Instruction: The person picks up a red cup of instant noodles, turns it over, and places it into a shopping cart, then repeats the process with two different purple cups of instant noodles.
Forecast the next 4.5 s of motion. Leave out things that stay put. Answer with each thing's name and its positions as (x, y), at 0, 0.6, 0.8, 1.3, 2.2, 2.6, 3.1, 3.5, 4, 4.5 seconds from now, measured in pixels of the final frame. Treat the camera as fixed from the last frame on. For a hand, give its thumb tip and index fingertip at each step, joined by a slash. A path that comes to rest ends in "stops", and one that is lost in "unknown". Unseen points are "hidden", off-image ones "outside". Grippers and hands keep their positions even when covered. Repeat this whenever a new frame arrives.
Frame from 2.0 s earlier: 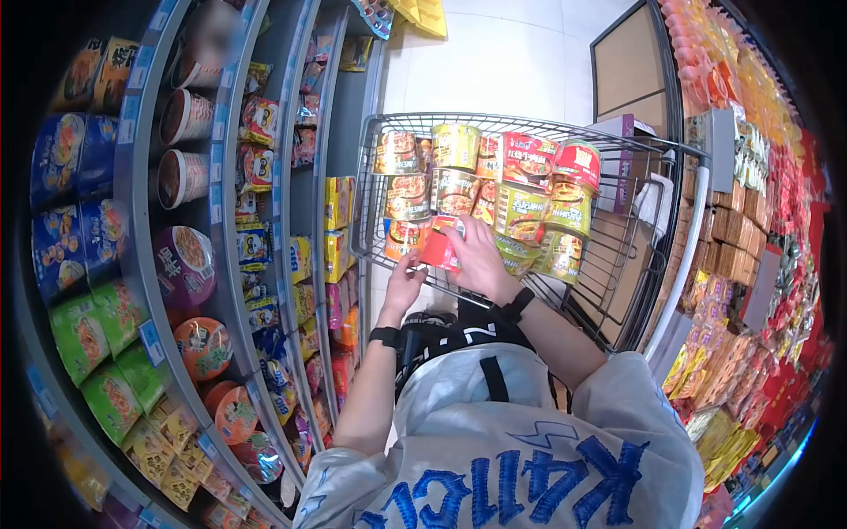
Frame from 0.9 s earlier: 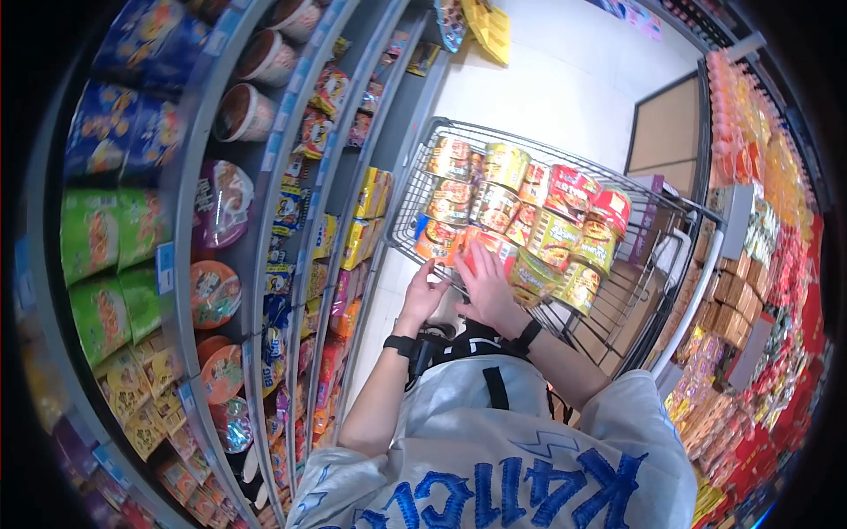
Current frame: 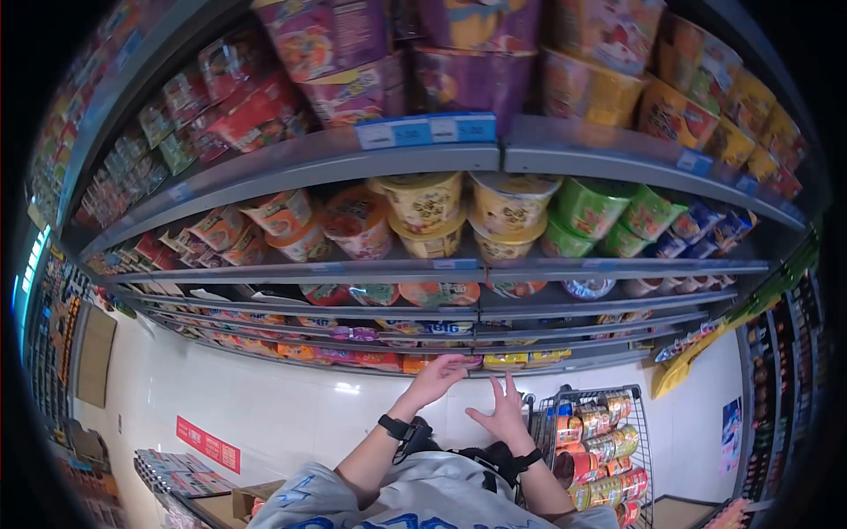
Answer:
red instant noodle cup: (262, 114) (262, 114) (262, 114) (262, 109) (243, 204) (287, 300) (308, 334) (297, 320) (309, 320) (329, 300)
left hand: (465, 372)/(463, 356) (246, 247)/(247, 224) (208, 204)/(205, 184) (222, 153)/(189, 131) (164, 252)/(151, 206) (230, 330)/(254, 276) (243, 340)/(282, 315) (242, 338)/(274, 310) (256, 352)/(287, 307) (270, 318)/(296, 299)
right hand: (469, 413)/(495, 377) (301, 265)/(308, 229) (253, 214)/(266, 160) (219, 168)/(275, 102) (212, 292)/(221, 199) (240, 360)/(301, 277) (278, 391)/(328, 304) (289, 356)/(309, 303) (305, 361)/(336, 298) (304, 350)/(337, 290)

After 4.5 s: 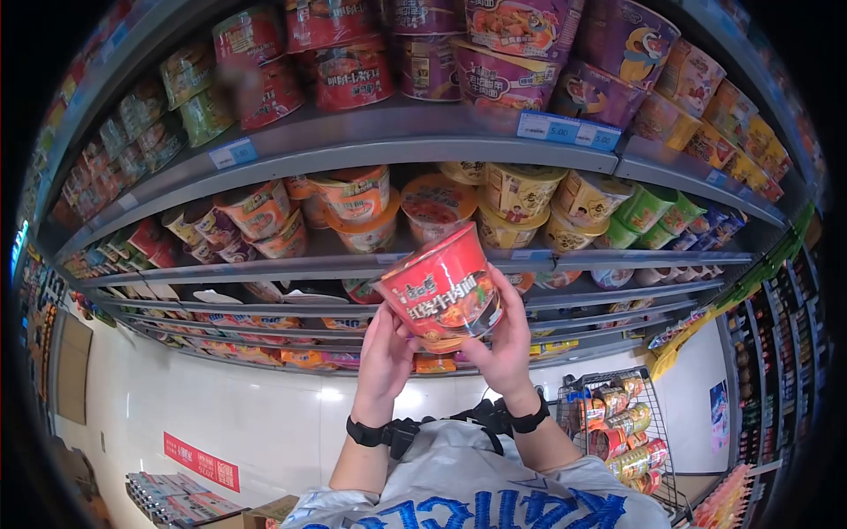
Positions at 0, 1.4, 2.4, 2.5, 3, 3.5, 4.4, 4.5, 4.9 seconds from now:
red instant noodle cup: (441, 290) (428, 290) (436, 304) (434, 309) (432, 304) (421, 302) (418, 303) (411, 306) (400, 317)
left hand: (382, 313)/(401, 290) (390, 324)/(394, 288) (388, 336)/(390, 299) (395, 344)/(395, 304) (391, 330)/(398, 297) (379, 329)/(395, 297) (374, 338)/(364, 290) (372, 325)/(364, 289) (345, 311)/(362, 293)
right hand: (452, 343)/(491, 273) (461, 331)/(475, 278) (515, 311)/(486, 277) (512, 312)/(479, 284) (493, 317)/(483, 281) (485, 309)/(485, 278) (460, 344)/(470, 293) (457, 346)/(471, 293) (442, 362)/(443, 309)

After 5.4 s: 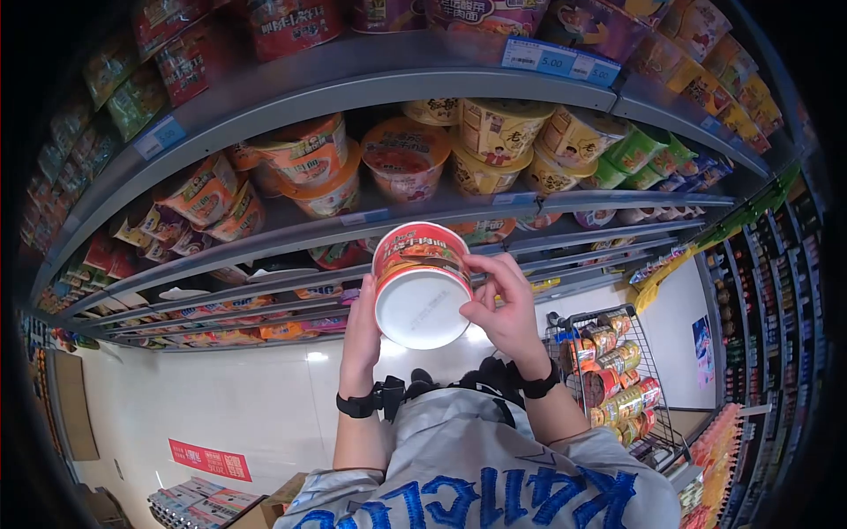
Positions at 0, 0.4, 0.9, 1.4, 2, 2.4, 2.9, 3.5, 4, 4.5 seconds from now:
red instant noodle cup: (422, 284) (476, 279) (602, 301) (654, 331) (643, 349) (623, 350) (616, 349) (613, 354) stops
left hand: (363, 276)/(400, 276) (418, 264)/(447, 270) (577, 287)/(564, 277) (649, 316)/(632, 305) (643, 347)/(634, 323) (623, 361)/(620, 329) (609, 360)/(612, 329) (602, 367)/(605, 335) (609, 350)/(596, 327) (572, 315)/(558, 302)
right hand: (455, 310)/(467, 260) (507, 313)/(523, 266) (621, 334)/(633, 306) (665, 355)/(668, 343) (649, 370)/(643, 362) (620, 368)/(616, 365) (615, 361)/(609, 364) (611, 363)/(606, 368) (594, 364)/(584, 365) (571, 335)/(559, 335)

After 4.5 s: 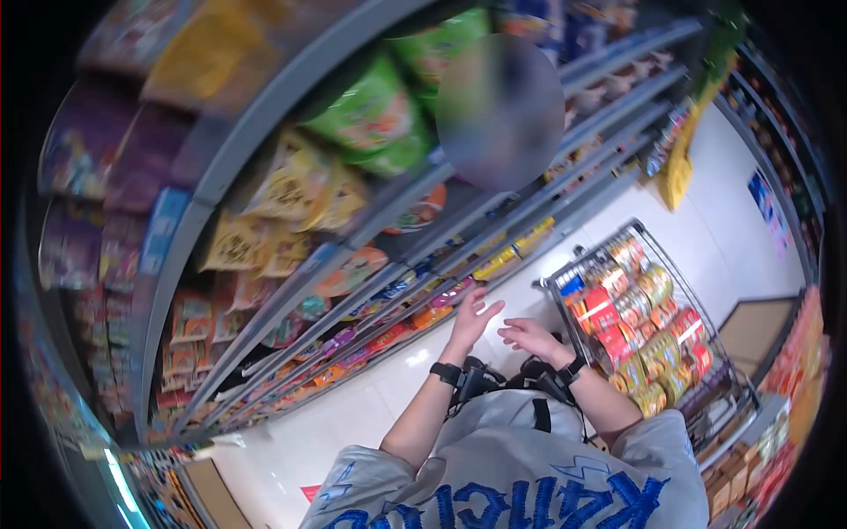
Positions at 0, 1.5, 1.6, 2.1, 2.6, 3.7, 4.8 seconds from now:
purple instant noodle cup: hidden (64, 279) (64, 279) (69, 331) (145, 349) (241, 342) (237, 353)
left hand: (500, 304)/(486, 290) (85, 304)/(75, 292) (84, 306)/(75, 293) (111, 354)/(92, 341) (190, 385)/(166, 356) (242, 400)/(236, 343) (241, 397)/(244, 351)
right hand: (500, 332)/(505, 324) (103, 318)/(87, 240) (103, 317)/(86, 242) (133, 379)/(79, 327) (222, 405)/(166, 377) (270, 382)/(276, 313) (249, 397)/(263, 307)

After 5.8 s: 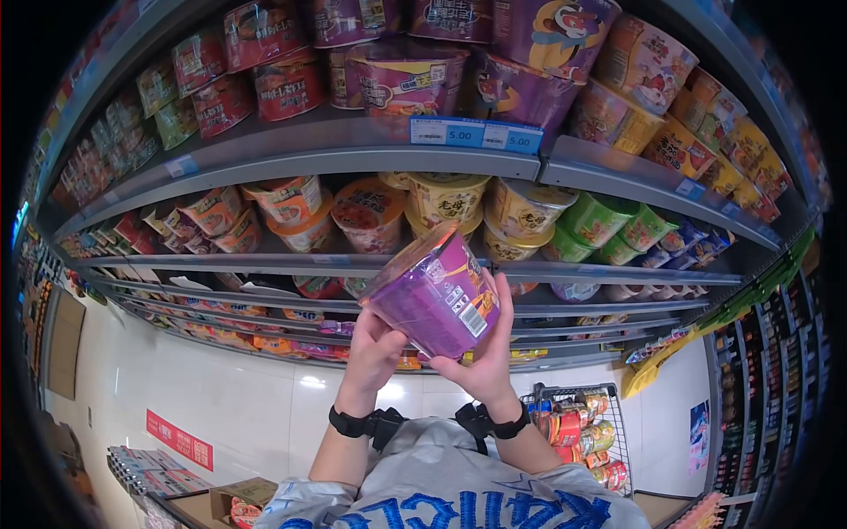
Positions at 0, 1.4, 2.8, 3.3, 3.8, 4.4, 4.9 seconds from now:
purple instant noodle cup: (435, 292) (422, 301) (439, 304) (413, 287) (406, 308) (452, 309) (430, 317)
left hand: (395, 334)/(397, 286) (388, 342)/(385, 287) (401, 345)/(408, 298) (377, 326)/(370, 289) (386, 344)/(375, 293) (420, 363)/(395, 296) (401, 359)/(366, 276)
right hand: (430, 365)/(502, 274) (468, 357)/(453, 303) (501, 325)/(461, 301) (459, 318)/(469, 279) (439, 345)/(451, 286) (491, 348)/(486, 296) (482, 347)/(494, 280)

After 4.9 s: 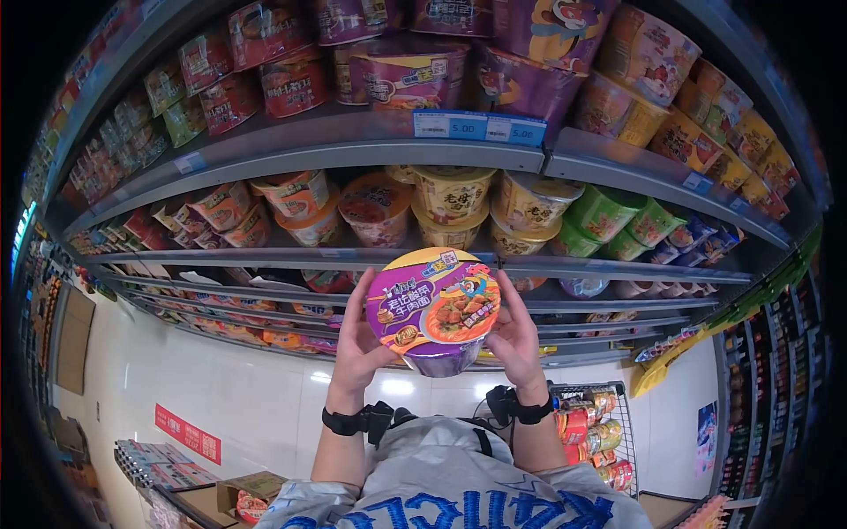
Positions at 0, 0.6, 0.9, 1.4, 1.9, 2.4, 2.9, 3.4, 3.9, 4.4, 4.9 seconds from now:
purple instant noodle cup: (434, 309) (397, 305) (373, 303) (385, 314) (523, 345) (613, 399) (630, 446) (619, 456) (615, 453) (627, 449) (616, 453)
left hand: (403, 350)/(370, 269) (341, 297)/(361, 280) (319, 294)/(346, 290) (333, 291)/(359, 304) (489, 315)/(494, 314) (611, 377)/(607, 363) (630, 436)/(633, 420) (625, 448)/(624, 439) (627, 436)/(617, 435) (634, 429)/(621, 437) (606, 452)/(606, 443)
right hand: (486, 340)/(499, 273) (433, 309)/(439, 279) (408, 295)/(417, 315) (422, 310)/(416, 343) (557, 361)/(544, 350) (629, 418)/(630, 402) (633, 456)/(638, 456) (616, 459)/(626, 471) (617, 458)/(625, 467) (624, 462)/(634, 457) (609, 463)/(613, 460)

